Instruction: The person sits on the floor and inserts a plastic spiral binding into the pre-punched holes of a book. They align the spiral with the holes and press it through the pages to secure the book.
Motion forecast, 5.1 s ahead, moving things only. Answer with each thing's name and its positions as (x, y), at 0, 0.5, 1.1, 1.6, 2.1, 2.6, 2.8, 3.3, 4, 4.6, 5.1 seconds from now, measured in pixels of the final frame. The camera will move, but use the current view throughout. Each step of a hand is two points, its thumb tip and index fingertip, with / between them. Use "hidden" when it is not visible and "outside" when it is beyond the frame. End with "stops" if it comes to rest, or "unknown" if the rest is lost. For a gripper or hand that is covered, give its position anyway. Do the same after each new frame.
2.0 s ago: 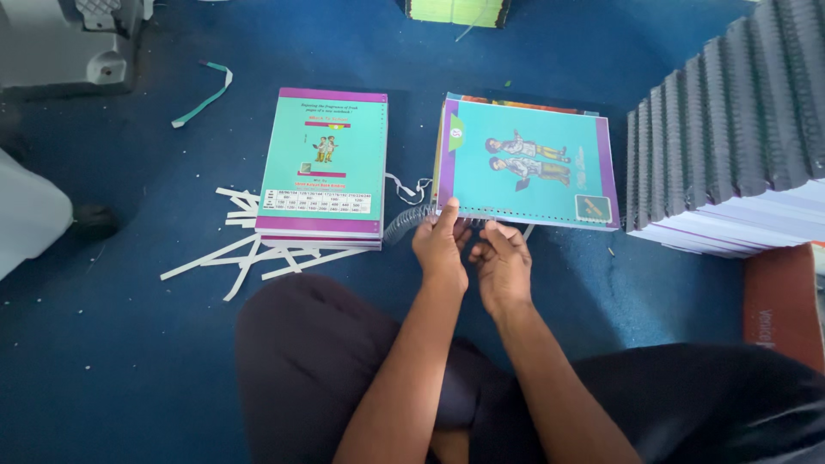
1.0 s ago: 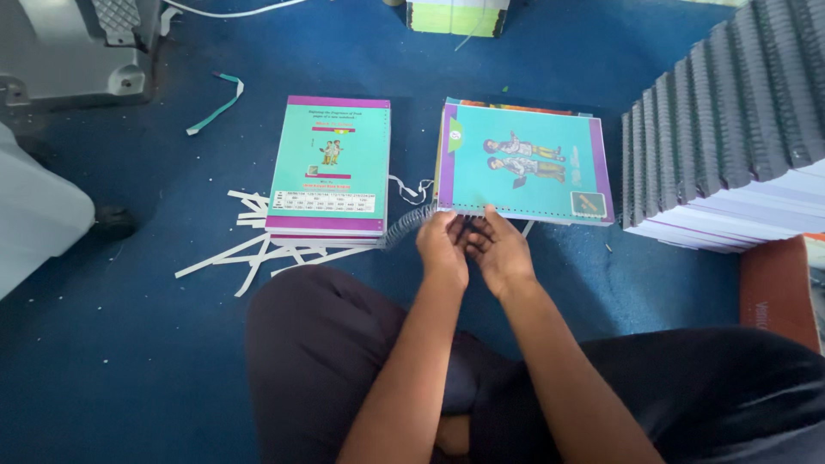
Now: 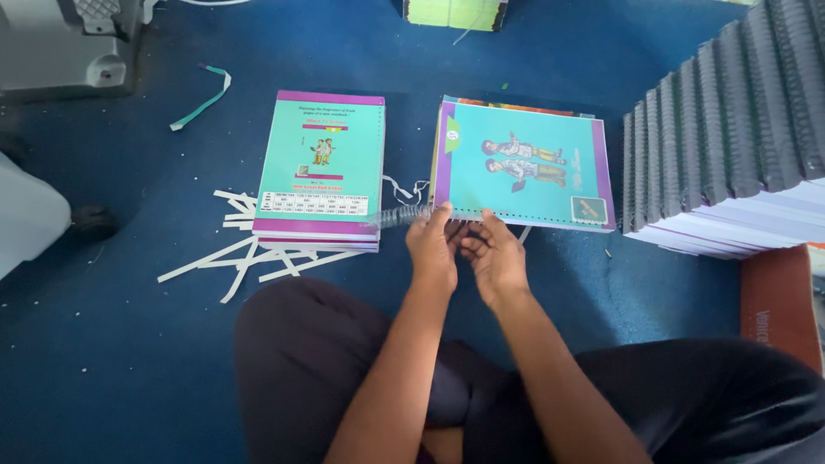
left hand: (445, 204)/(445, 202) (452, 203)/(452, 204) (452, 204)/(451, 204) (456, 210)/(452, 207) (456, 207)/(452, 203) (433, 199)/(429, 207) (434, 199)/(430, 212) (442, 210)/(441, 205) (421, 206)/(432, 203) (444, 206)/(437, 216) (431, 212)/(430, 207)
right hand: (490, 214)/(477, 219) (490, 213)/(482, 219) (499, 211)/(480, 216) (496, 205)/(482, 219) (496, 206)/(483, 228) (526, 213)/(505, 222) (521, 218)/(506, 221) (523, 216)/(502, 227) (471, 234)/(471, 228) (490, 229)/(485, 229) (493, 222)/(484, 231)

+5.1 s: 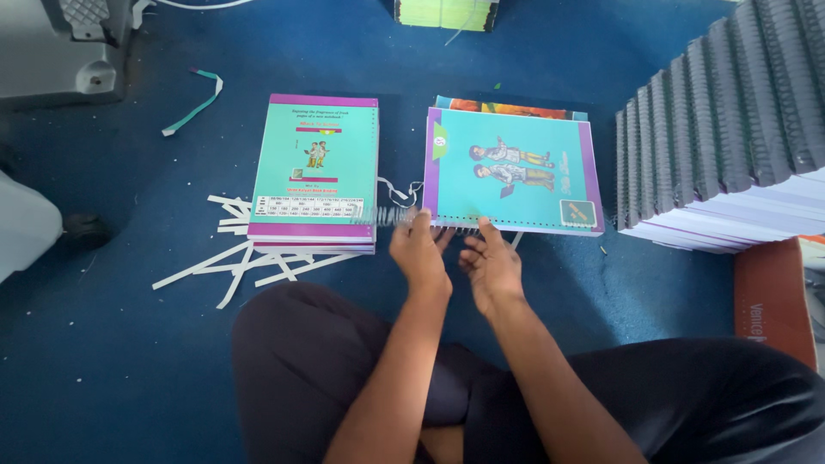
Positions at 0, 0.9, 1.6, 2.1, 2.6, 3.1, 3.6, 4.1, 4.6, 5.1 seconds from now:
left hand: (424, 212)/(423, 208) (437, 217)/(434, 207) (433, 214)/(427, 204) (431, 209)/(440, 219) (444, 216)/(437, 224) (442, 213)/(439, 214) (433, 221)/(426, 209) (440, 205)/(432, 220) (437, 217)/(430, 208) (432, 203)/(440, 215)
right hand: (486, 222)/(478, 231) (490, 211)/(468, 229) (480, 218)/(479, 217) (469, 229)/(470, 228) (482, 226)/(484, 234) (488, 228)/(490, 234) (491, 218)/(479, 223) (489, 218)/(478, 219) (492, 214)/(476, 226) (478, 227)/(483, 214)

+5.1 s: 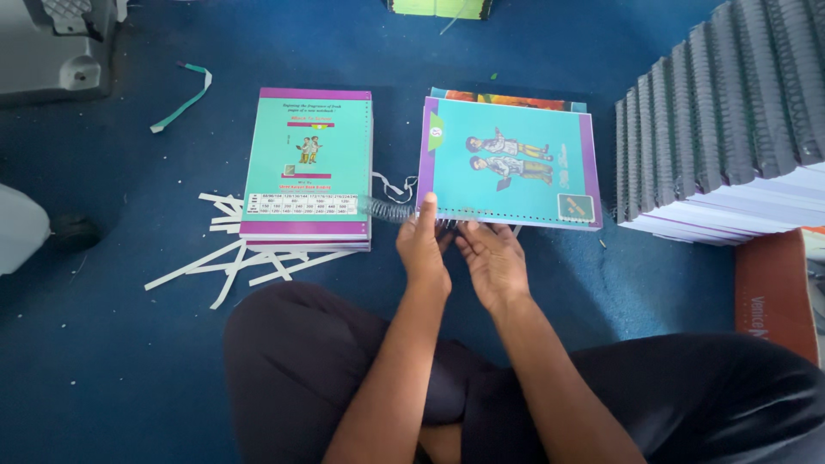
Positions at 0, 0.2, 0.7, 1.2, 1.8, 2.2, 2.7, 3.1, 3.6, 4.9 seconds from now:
left hand: (428, 199)/(436, 211) (428, 214)/(428, 203) (425, 202)/(429, 209) (435, 206)/(431, 213) (430, 207)/(430, 209) (433, 209)/(431, 207) (437, 214)/(431, 213) (437, 213)/(432, 212) (438, 208)/(432, 216) (428, 207)/(431, 205)
right hand: (475, 224)/(480, 210) (484, 214)/(477, 217) (471, 221)/(473, 213) (485, 219)/(485, 224) (491, 223)/(491, 230) (495, 210)/(483, 220) (496, 212)/(482, 216) (495, 211)/(480, 217) (497, 207)/(479, 224) (482, 213)/(481, 220)

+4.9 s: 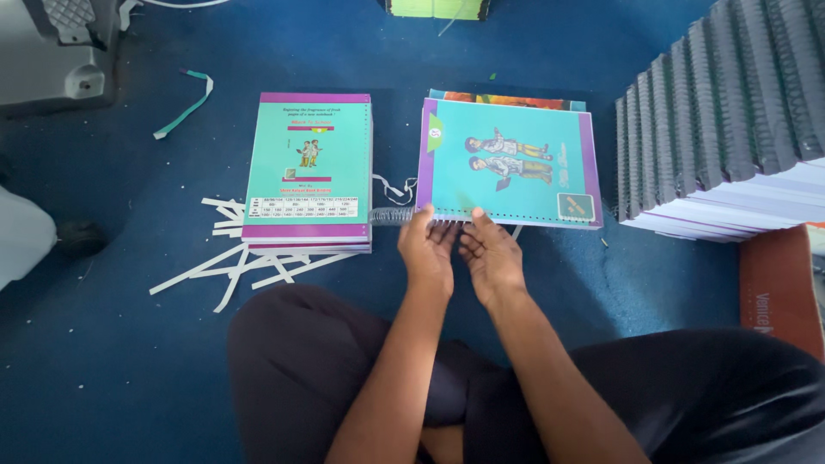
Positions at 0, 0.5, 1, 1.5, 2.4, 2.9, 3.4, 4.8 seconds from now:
right hand: (479, 214)/(478, 220) (471, 221)/(471, 226) (481, 229)/(485, 235) (489, 232)/(491, 232) (498, 215)/(489, 225) (500, 216)/(486, 225) (497, 212)/(486, 226) (485, 218)/(485, 205)

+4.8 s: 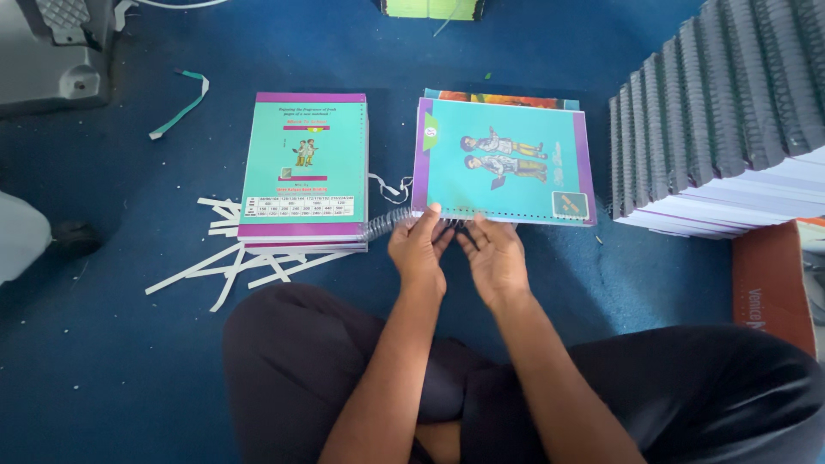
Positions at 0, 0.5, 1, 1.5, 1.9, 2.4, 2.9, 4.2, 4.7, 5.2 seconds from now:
left hand: (435, 209)/(427, 212) (437, 216)/(427, 203) (419, 201)/(427, 211) (436, 217)/(432, 216) (425, 208)/(430, 215) (427, 205)/(431, 218) (429, 207)/(431, 213) (430, 215)/(430, 209) (428, 199)/(428, 217) (452, 211)/(448, 215)
right hand: (484, 215)/(483, 203) (491, 205)/(482, 215) (472, 223)/(474, 211) (486, 210)/(475, 219) (484, 210)/(475, 225) (492, 223)/(496, 226) (500, 226)/(499, 226) (504, 209)/(489, 228) (490, 220)/(492, 207) (497, 208)/(486, 221)

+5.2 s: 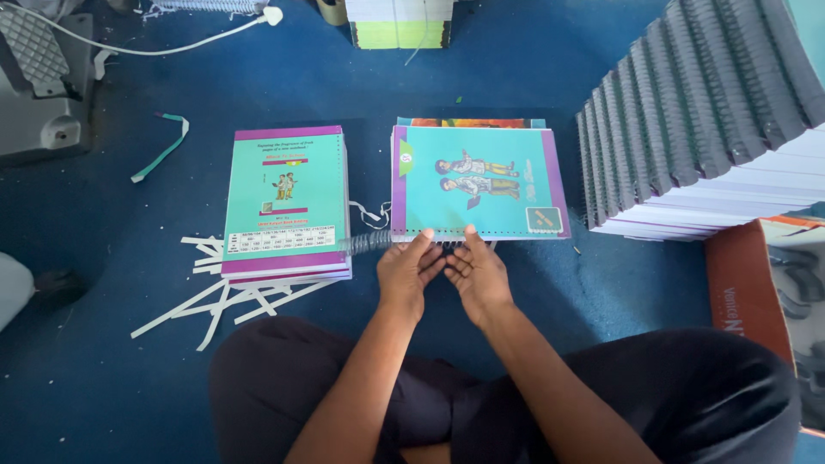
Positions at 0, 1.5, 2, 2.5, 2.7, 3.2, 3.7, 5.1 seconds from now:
left hand: (427, 234)/(424, 238) (412, 236)/(412, 237) (410, 230)/(414, 229) (414, 227)/(417, 238) (410, 225)/(414, 236) (409, 230)/(409, 233) (404, 233)/(408, 233) (394, 223)/(407, 229)
right hand: (470, 228)/(462, 240) (467, 226)/(452, 231) (456, 230)/(452, 238) (467, 238)/(470, 240) (478, 246)/(484, 244) (482, 243)/(482, 244) (485, 232)/(481, 238) (462, 236)/(466, 224)

